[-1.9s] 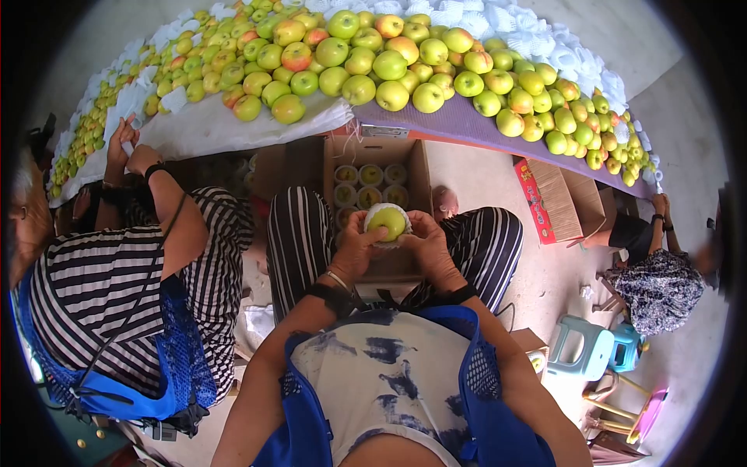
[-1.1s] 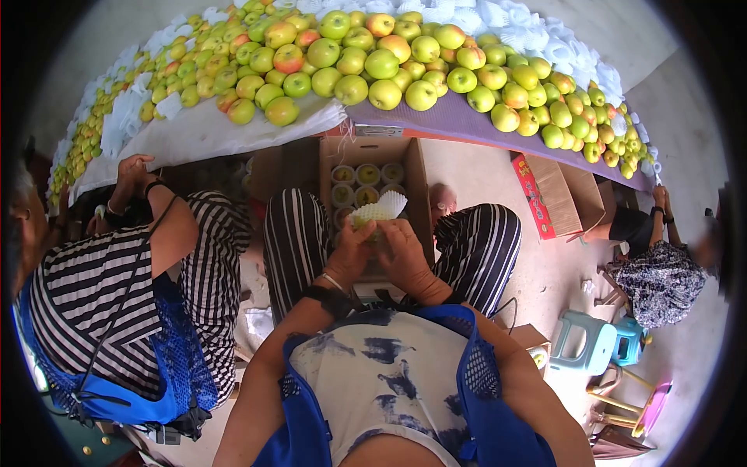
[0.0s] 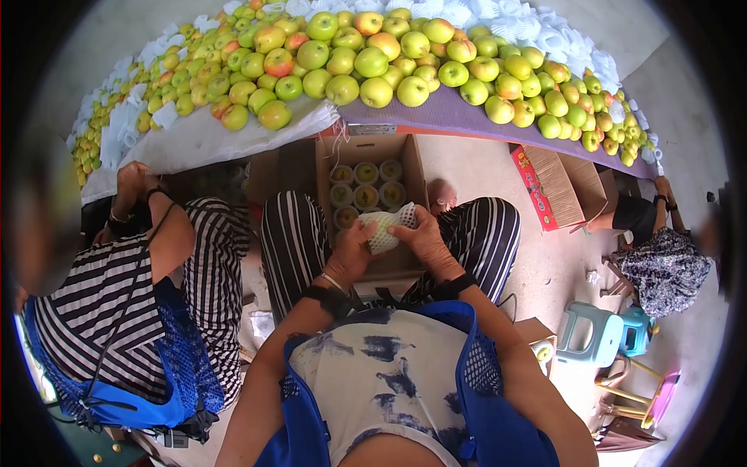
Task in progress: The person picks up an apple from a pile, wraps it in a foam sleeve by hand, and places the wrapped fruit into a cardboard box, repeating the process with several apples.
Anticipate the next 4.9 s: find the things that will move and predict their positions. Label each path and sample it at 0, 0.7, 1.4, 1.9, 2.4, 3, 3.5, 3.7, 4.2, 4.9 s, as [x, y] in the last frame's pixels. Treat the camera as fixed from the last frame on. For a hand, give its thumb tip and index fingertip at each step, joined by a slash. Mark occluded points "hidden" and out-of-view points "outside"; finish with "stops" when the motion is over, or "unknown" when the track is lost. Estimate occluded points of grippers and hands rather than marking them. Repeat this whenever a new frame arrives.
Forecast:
yellow-green apple: [378, 232] [373, 227] [364, 209] [365, 213] [388, 230] [389, 221] [378, 217] [381, 224] [386, 205] hidden
white foam net sleeve: [386, 226] [374, 222] [363, 212] [364, 213] [383, 232] [388, 225] [378, 225] [378, 231] [381, 209] hidden
left hand: [374, 225]/[381, 217] [377, 226]/[371, 211] [344, 214]/[359, 200] [347, 218]/[362, 202] [375, 233]/[381, 210] [372, 231]/[374, 204] [353, 215]/[373, 200] [355, 215]/[378, 205] [332, 208]/[354, 212] [314, 198]/[331, 198]
right hand: [390, 229]/[400, 219] [386, 218]/[385, 205] [370, 244]/[363, 233] [373, 246]/[373, 239] [397, 214]/[395, 204] [408, 212]/[401, 212] [402, 220]/[400, 211] [396, 233]/[398, 194] [381, 223]/[378, 190] [386, 255]/[394, 249]

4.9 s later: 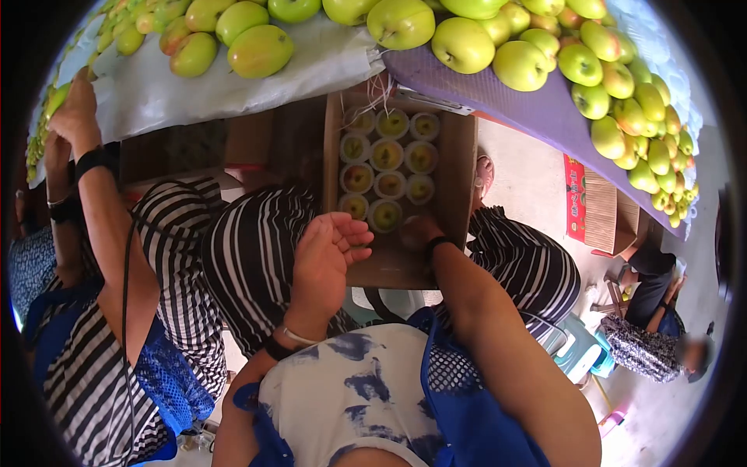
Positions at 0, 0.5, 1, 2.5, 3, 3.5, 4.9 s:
left hand: [321, 223]/[347, 218] [344, 210]/[361, 206] [355, 210]/[367, 205] [353, 214]/[365, 207] [355, 212]/[368, 210] [364, 213]/[371, 209] [361, 215]/[373, 212]
right hand: [398, 230]/[408, 220] [399, 227]/[406, 220] [394, 234]/[394, 234] [390, 239]/[396, 237] [379, 227]/[396, 213] [385, 220]/[398, 205] [383, 243]/[390, 233]

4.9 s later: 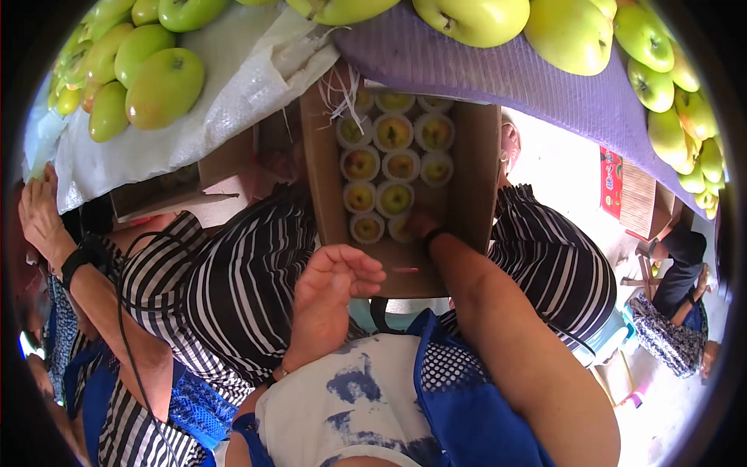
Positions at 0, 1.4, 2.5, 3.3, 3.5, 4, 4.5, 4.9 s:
yellow-green apple: [403, 228] hidden hidden hidden hidden [411, 289] stops
white foam net sleeve: [399, 231] hidden hidden hidden hidden [411, 293] stops
white foam net sleeve: hidden hidden hidden hidden [469, 382] [431, 310] [413, 311] [422, 307]
left hand: [340, 274]/[360, 255] [403, 297]/[416, 302] [408, 259]/[416, 263] [401, 300]/[419, 291] [375, 345]/[415, 324] [394, 320]/[401, 308] [393, 317]/[390, 312] [388, 320]/[392, 313]
right hand: [399, 231]/[406, 218] [448, 236]/[469, 216] unknown

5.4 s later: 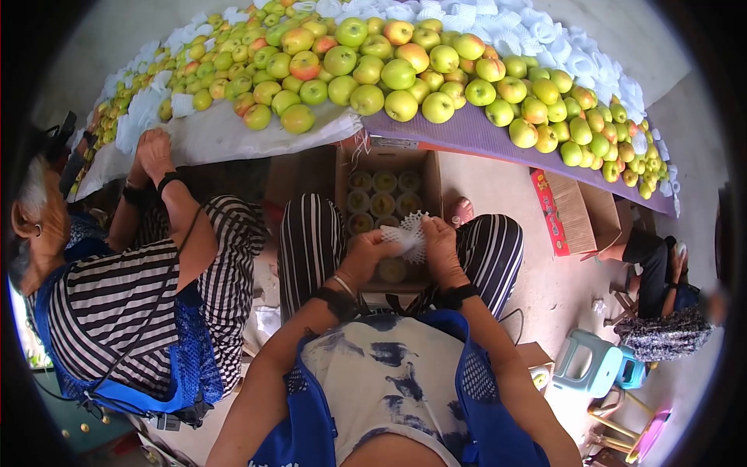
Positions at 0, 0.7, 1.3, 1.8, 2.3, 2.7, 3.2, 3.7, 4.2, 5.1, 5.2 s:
white foam net sleeve: [406, 237] [406, 230] [401, 229] [393, 226] [396, 237] [396, 241] [393, 232] [384, 241] [379, 246] [387, 235] [386, 236]
left hand: [392, 238]/[398, 235] [371, 227]/[371, 225] [388, 236]/[384, 233] [378, 229]/[379, 232] [382, 233]/[381, 232] [389, 239]/[381, 237] [392, 237]/[387, 224] [378, 225]/[380, 223] [360, 216]/[365, 244] [349, 215]/[369, 214] [363, 221]/[373, 218]
right hand: [423, 220]/[419, 226] [425, 225]/[425, 220] [419, 228]/[416, 222] [418, 234]/[429, 222] [406, 253]/[409, 236] [401, 254]/[414, 216] [394, 254]/[394, 252] [382, 266]/[379, 259] [377, 265]/[389, 263] [386, 251]/[391, 246] [386, 252]/[392, 246]

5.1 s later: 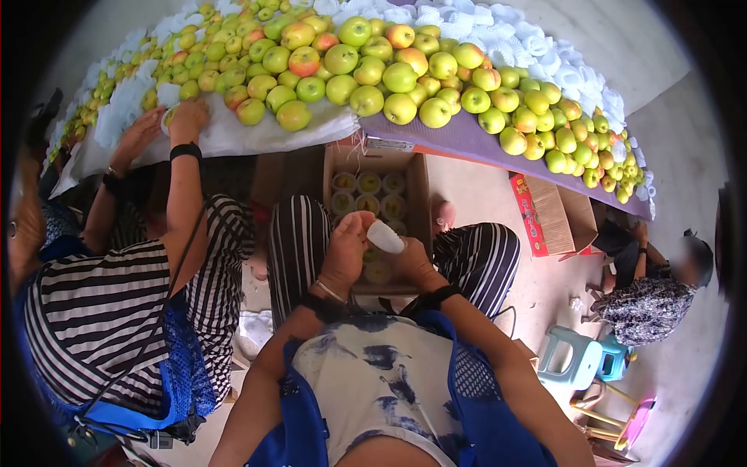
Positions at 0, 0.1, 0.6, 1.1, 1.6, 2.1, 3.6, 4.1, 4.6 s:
yellow-green apple: [435, 112] [435, 112] [435, 112] [435, 113] [439, 116] [460, 127] [396, 246] [397, 250] [392, 258]
left hand: [352, 217]/[370, 216] [365, 223]/[375, 221] [367, 226]/[370, 227] [359, 224]/[365, 227] [359, 222]/[364, 225] [362, 224]/[367, 227] [380, 236]/[372, 236] [382, 237]/[381, 237] [386, 239]/[386, 238]
right hand: [381, 253]/[386, 248] [382, 254]/[386, 248] [405, 245]/[411, 218] [430, 107]/[446, 93] [420, 116]/[451, 100] [473, 122]/[459, 117] [412, 246]/[392, 237] [401, 259]/[394, 243] [394, 277]/[392, 245]

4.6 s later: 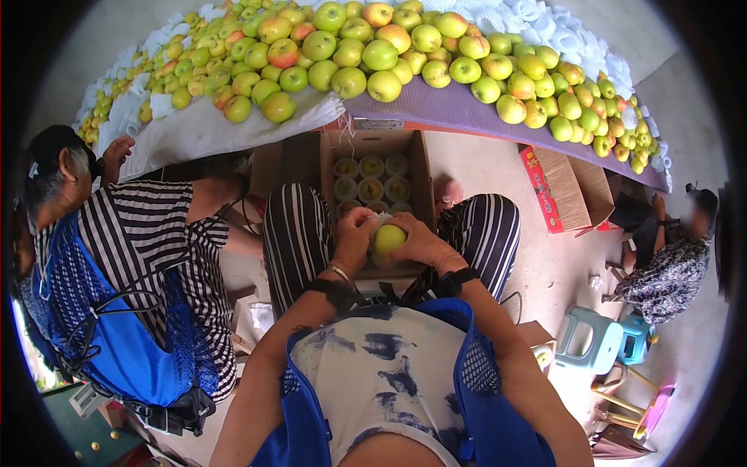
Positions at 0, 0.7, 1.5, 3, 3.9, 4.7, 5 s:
white foam net sleeve: [378, 225] [384, 218] [387, 216] [390, 216] [386, 217] [382, 221] [379, 222]
yellow-green apple: [390, 239] [392, 227] [385, 224] [397, 219] [388, 226] [378, 220] [378, 223]
right hand: [388, 258]/[385, 225] [386, 241]/[399, 217] [400, 221]/[405, 209] [386, 234]/[400, 205] [386, 242]/[391, 208] [397, 226]/[397, 206] [401, 219]/[401, 204]

